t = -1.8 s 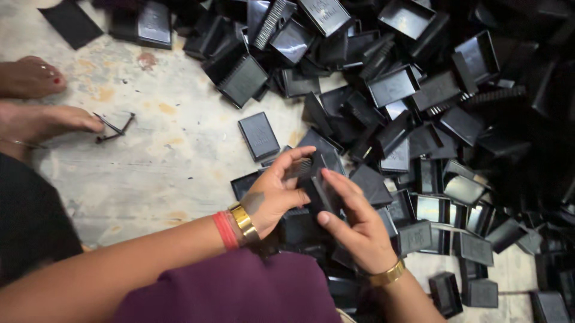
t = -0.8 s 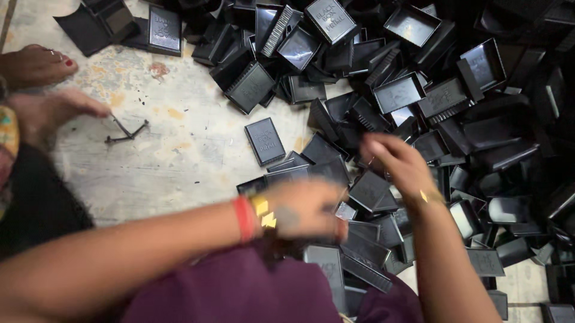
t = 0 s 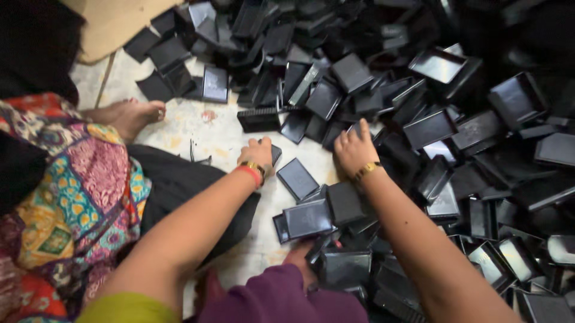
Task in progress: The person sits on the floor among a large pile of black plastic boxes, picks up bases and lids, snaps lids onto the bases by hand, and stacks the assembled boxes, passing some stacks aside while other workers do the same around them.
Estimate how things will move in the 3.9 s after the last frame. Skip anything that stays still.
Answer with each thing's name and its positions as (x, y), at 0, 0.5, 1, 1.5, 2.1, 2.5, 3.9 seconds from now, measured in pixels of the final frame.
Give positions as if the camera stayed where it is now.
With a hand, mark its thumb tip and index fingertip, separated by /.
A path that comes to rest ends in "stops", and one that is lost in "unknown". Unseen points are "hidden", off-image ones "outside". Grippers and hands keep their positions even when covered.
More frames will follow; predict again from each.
black plastic box base: (269, 154) (275, 151) (354, 215) (342, 243) (355, 232) (354, 236) hidden
black plastic box lid: (358, 133) (376, 136) (366, 214) (353, 242) (363, 228) (363, 231) hidden
left hand: (275, 167)/(267, 141) (300, 152)/(284, 139) (349, 213)/(345, 177) (346, 253)/(338, 190) (351, 249)/(341, 186) (349, 252)/(342, 191) (297, 243)/(288, 207)
right hand: (341, 148)/(341, 138) (371, 140)/(379, 126) (371, 249)/(378, 214) (364, 266)/(362, 234) (383, 256)/(371, 228) (375, 261)/(370, 233) (341, 180)/(342, 155)

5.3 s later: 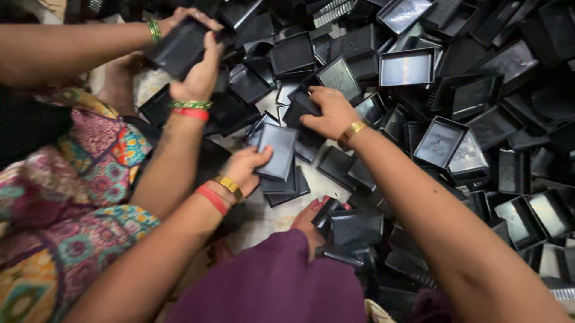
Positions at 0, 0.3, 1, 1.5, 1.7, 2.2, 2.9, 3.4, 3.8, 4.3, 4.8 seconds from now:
glossy black plastic lid: (277, 151) (284, 186) (297, 200) (304, 208) (304, 208) (304, 208) hidden hidden hidden hidden hidden
stack of black plastic boxes: (302, 111) (298, 144) (341, 177) (340, 183) (359, 156) (466, 176) (491, 172) (470, 167) (473, 177) (480, 171) (481, 171)
black ribbed plastic box: hidden hidden hidden (280, 176) (281, 172) (298, 173) (308, 166) (309, 163) (319, 164) (316, 179) (302, 189)
left hand: (272, 150)/(280, 149) (307, 205)/(305, 175) (303, 202)/(287, 175) (280, 177)/(269, 151) (280, 169)/(273, 160) (304, 186)/(281, 146) (302, 191)/(319, 155) (303, 186)/(313, 130) (310, 187)/(328, 141) (311, 204)/(324, 153) (294, 210)/(312, 167)
right hand: (303, 120)/(311, 100) (295, 152)/(309, 116) (338, 185)/(337, 147) (339, 189)/(339, 154) (355, 164)/(375, 122) (511, 193)/(473, 158) (530, 194)/(491, 155) (509, 189)/(476, 154) (511, 200)/(485, 162) (514, 193)/(487, 157) (517, 193)/(488, 155)

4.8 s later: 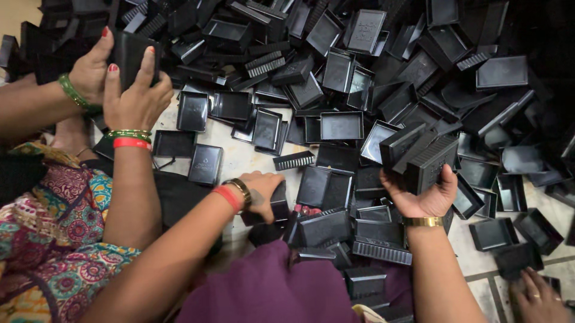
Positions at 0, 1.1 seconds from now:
black ribbed plastic box: (274, 203) (453, 293)
left hand: (269, 224)/(280, 181) (502, 307)/(497, 243)

